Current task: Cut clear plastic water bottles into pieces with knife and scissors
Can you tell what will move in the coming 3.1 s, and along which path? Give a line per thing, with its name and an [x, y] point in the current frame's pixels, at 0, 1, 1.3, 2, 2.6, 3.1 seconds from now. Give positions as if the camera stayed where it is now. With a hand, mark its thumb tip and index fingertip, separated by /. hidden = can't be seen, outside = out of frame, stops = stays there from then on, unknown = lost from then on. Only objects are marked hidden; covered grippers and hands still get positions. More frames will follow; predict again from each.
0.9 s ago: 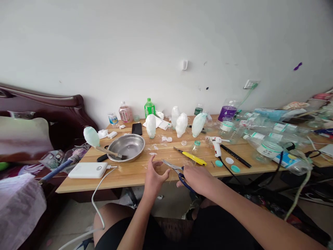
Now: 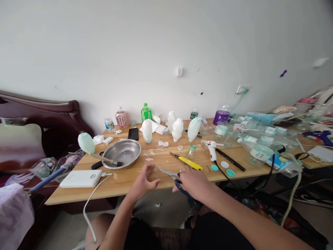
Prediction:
blue-handled scissors: [176, 180] [175, 181] [178, 182] [176, 173] [216, 194] [208, 249]
left hand: [159, 180]/[155, 169] [159, 175]/[152, 166] [160, 175]/[151, 167] [161, 175]/[152, 167] [149, 205]/[144, 198] [171, 220]/[165, 211]
right hand: [172, 188]/[181, 183] [172, 193]/[180, 186] [176, 192]/[183, 179] [172, 176]/[182, 175] [212, 199]/[216, 204] outside

